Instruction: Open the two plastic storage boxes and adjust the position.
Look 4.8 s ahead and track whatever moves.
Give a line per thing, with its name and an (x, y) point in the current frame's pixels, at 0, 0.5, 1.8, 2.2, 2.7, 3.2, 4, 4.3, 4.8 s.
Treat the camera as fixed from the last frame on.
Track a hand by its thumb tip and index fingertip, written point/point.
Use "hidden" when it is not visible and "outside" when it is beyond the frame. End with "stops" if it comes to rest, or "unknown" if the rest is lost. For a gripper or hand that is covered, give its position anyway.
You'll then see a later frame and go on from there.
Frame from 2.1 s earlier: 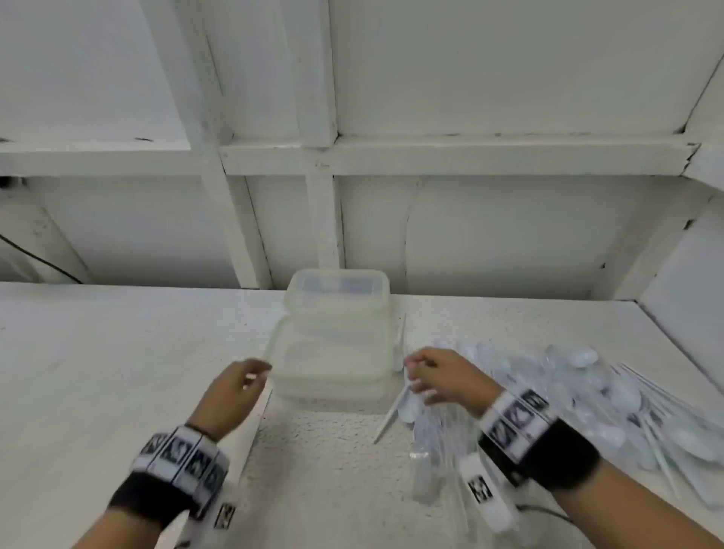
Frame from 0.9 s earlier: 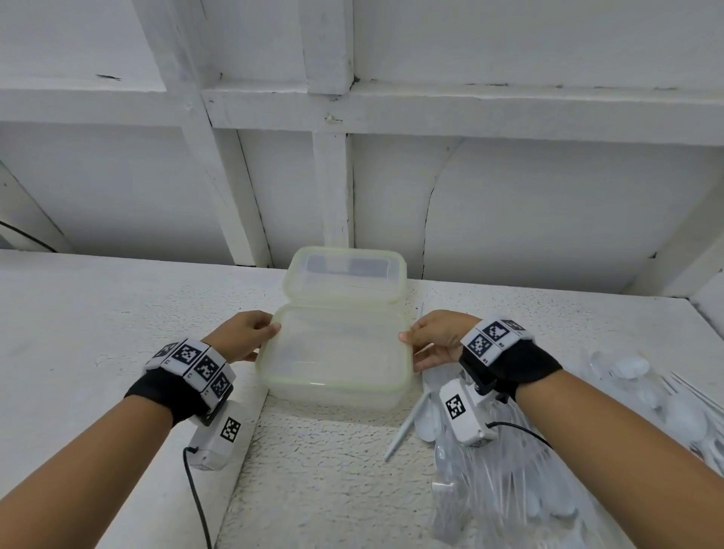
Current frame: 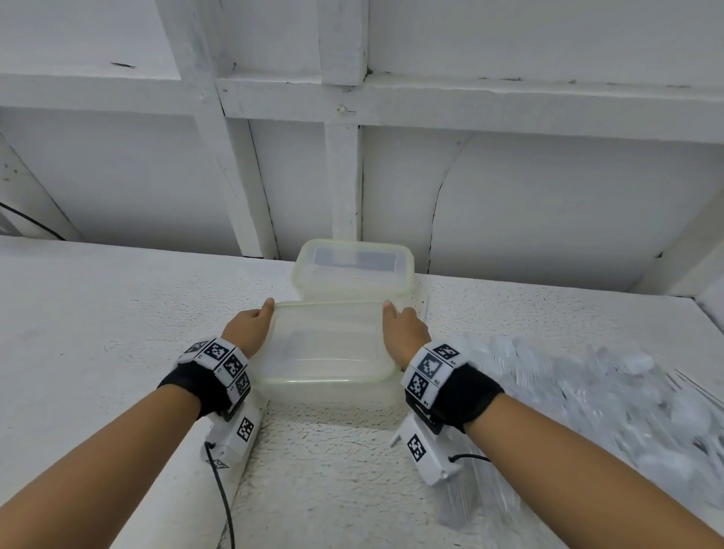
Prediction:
large clear plastic box: (328, 362) (326, 361) (340, 401) (312, 399) (311, 397) (312, 396) (332, 391) (333, 391) (323, 416)
large green-rimmed clear lid: (328, 342) (326, 340) (337, 383) (313, 377) (311, 374) (312, 375) (334, 370) (335, 370) (335, 332)
left hand: (270, 299)/(270, 325) (268, 299)/(266, 321) (285, 355)/(281, 391) (275, 325)/(276, 346) (275, 324)/(269, 351) (271, 347)/(270, 355) (289, 343)/(286, 351) (291, 342)/(285, 354) (324, 275)/(327, 287)
right hand: (391, 299)/(399, 316) (389, 296)/(387, 325) (347, 332)/(360, 347) (342, 318)/(350, 343) (346, 318)/(364, 335) (425, 322)/(413, 316) (428, 355)/(425, 346) (425, 407)/(418, 406) (299, 369)/(323, 285)

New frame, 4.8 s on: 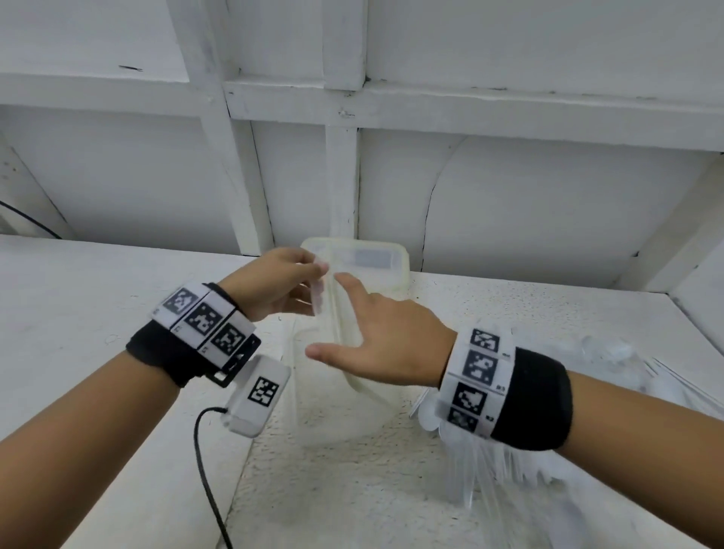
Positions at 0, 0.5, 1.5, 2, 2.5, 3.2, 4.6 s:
large clear plastic box: (330, 391) (326, 375) (324, 359) (322, 358) (322, 376) (325, 390) (325, 390)
large green-rimmed clear lid: (337, 319) (397, 329) (333, 386) (331, 383) (323, 398) stops
small clear plastic box: (360, 275) (360, 275) (360, 275) (360, 275) (360, 275) (351, 271) (327, 270)
small green-rimmed clear lid: (360, 260) (360, 260) (360, 260) (360, 260) (360, 260) (351, 260) (324, 263)
left hand: (329, 263)/(331, 274) (279, 341)/(279, 339) (259, 314)/(257, 332) (272, 302)/(285, 313) (256, 332)/(257, 363) (310, 239)/(303, 254) (287, 278)/(286, 293)
right hand: (308, 345)/(328, 271) (417, 285)/(399, 270) (383, 350)/(396, 354) (385, 366)/(392, 364) (391, 327)/(392, 328) (414, 254)/(412, 260) (371, 267)/(371, 281)

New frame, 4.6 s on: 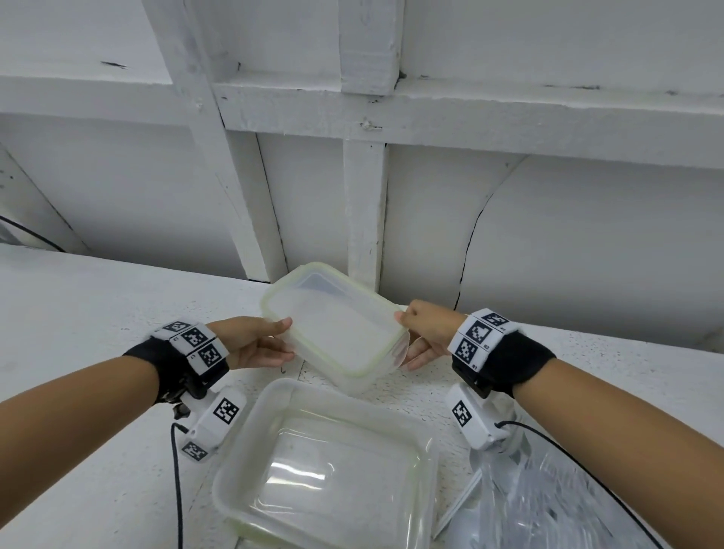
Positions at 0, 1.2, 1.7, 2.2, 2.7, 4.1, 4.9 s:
small clear plastic box: (337, 333) (331, 334) (346, 334) (366, 319) (383, 339) (381, 335) (364, 324)
small green-rimmed clear lid: (335, 318) (323, 306) (410, 281) (394, 342) (385, 355) (378, 350) (365, 341)
left hand: (292, 324)/(291, 341) (302, 288)/(287, 308) (289, 325)/(275, 318) (296, 290)/(285, 302) (316, 317)/(312, 325) (318, 311)/(325, 310) (299, 297)/(299, 302)
right hand: (394, 315)/(395, 333) (316, 348)/(329, 297) (438, 273)/(424, 258) (439, 291)/(432, 310) (449, 328)/(468, 332) (455, 343)/(444, 337) (440, 319)/(439, 321)

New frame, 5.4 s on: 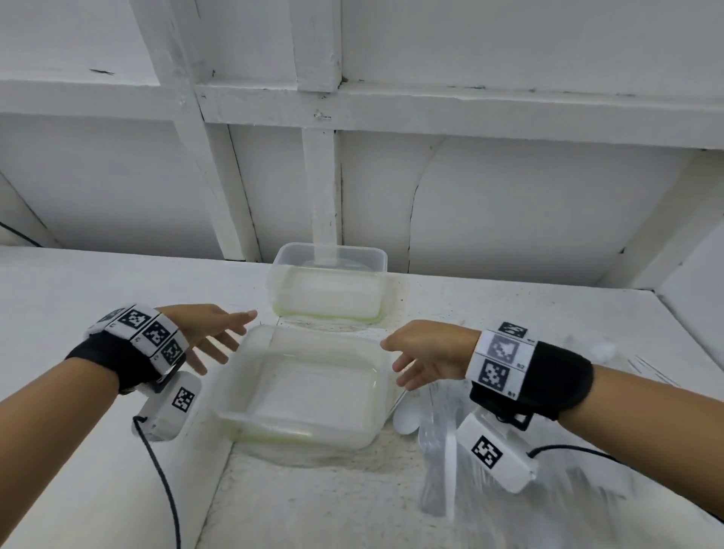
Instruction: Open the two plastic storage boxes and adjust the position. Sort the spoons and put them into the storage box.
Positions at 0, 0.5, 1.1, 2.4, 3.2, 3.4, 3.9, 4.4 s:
large clear plastic box: (305, 387) (306, 387) (309, 366) (351, 393) stops
large green-rimmed clear lid: (308, 405) (308, 407) (310, 382) (378, 423) stops
bunch of white plastic spoons: hidden (543, 530) (543, 530) (543, 530) (536, 537) (541, 531) (583, 364) (505, 382)
bunch of white plastic spoons: hidden hidden hidden (484, 443) (484, 443) (484, 443) (482, 443) (455, 409)
left hand: (255, 315)/(247, 341) (241, 355)/(236, 380) (254, 328)/(253, 350) (423, 424)/(432, 390) (442, 416)/(442, 401) (464, 417)/(462, 408) (475, 427)/(459, 438) (462, 375)/(430, 397)
right hand: (380, 344)/(388, 344) (373, 361)/(385, 365) (378, 336)/(388, 342) (523, 438)/(502, 409) outside outside (621, 376)/(607, 376) (527, 406)/(521, 421)

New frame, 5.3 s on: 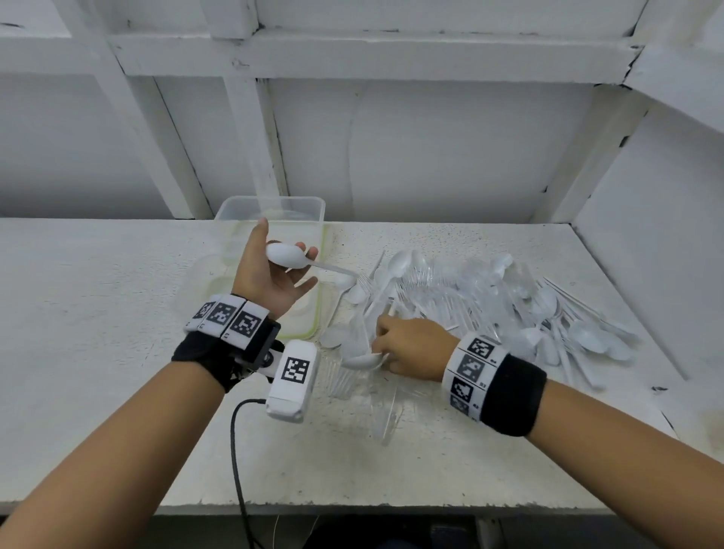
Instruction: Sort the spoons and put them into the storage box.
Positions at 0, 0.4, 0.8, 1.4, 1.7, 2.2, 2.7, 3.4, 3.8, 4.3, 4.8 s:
bunch of white plastic spoons: (363, 360) (407, 279) (478, 250) (473, 276) (436, 268) (366, 343) (380, 321) (373, 312) (370, 323) (385, 315) (419, 249)
bunch of white plastic spoons: (294, 258) (314, 269) (355, 255) (386, 270) (368, 220) (309, 228) (335, 278) (340, 288) (340, 293) (338, 285) (359, 257)
left hand: (266, 215)/(280, 245) (287, 229)/(318, 251) (362, 268)/(345, 239) (382, 284)/(371, 284) (368, 237)/(367, 238) (313, 244)/(316, 246) (332, 295)/(331, 301) (338, 304)/(337, 310) (340, 309)/(337, 315) (337, 299)/(337, 305) (375, 267)/(363, 276)
right hand: (376, 363)/(374, 353) (395, 277)/(397, 284) (453, 260)/(451, 254) (451, 295)/(441, 303) (427, 277)/(417, 287) (384, 343)/(383, 338) (402, 330)/(390, 309) (393, 333)/(395, 314) (392, 347)/(384, 320) (393, 320)/(384, 310) (401, 271)/(406, 276)

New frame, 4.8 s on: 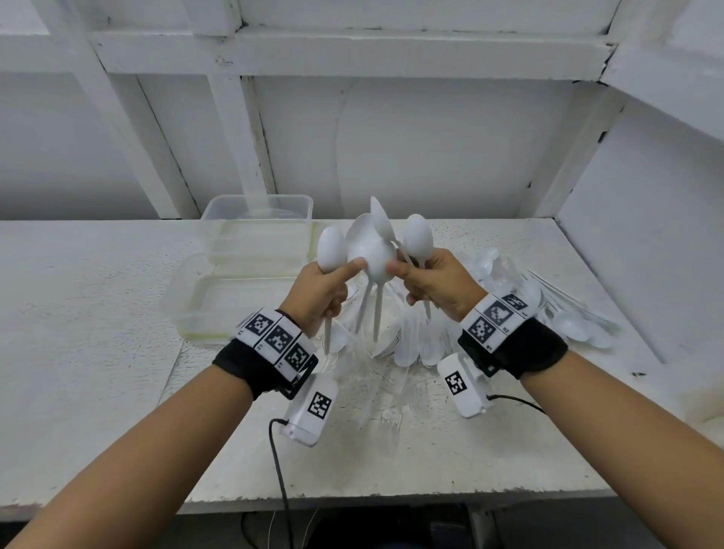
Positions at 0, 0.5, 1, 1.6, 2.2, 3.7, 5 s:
bunch of white plastic spoons: (405, 243) (421, 240) (383, 250) (386, 255) (377, 252) (383, 257) (386, 263)
bunch of white plastic spoons: (345, 251) (332, 254) (324, 260) (344, 262) (342, 261) (349, 275) (350, 273)
left hand: (362, 262)/(350, 271) (342, 262)/(341, 268) (347, 267)/(351, 277) (349, 281)/(349, 293) (360, 276)/(355, 274) (352, 286)/(362, 292) (349, 282)/(364, 287)
right hand: (387, 264)/(392, 269) (410, 247)/(410, 259) (371, 263)/(372, 267) (372, 269)/(371, 278) (361, 268)/(368, 275) (376, 273)/(371, 270) (375, 276)/(378, 275)

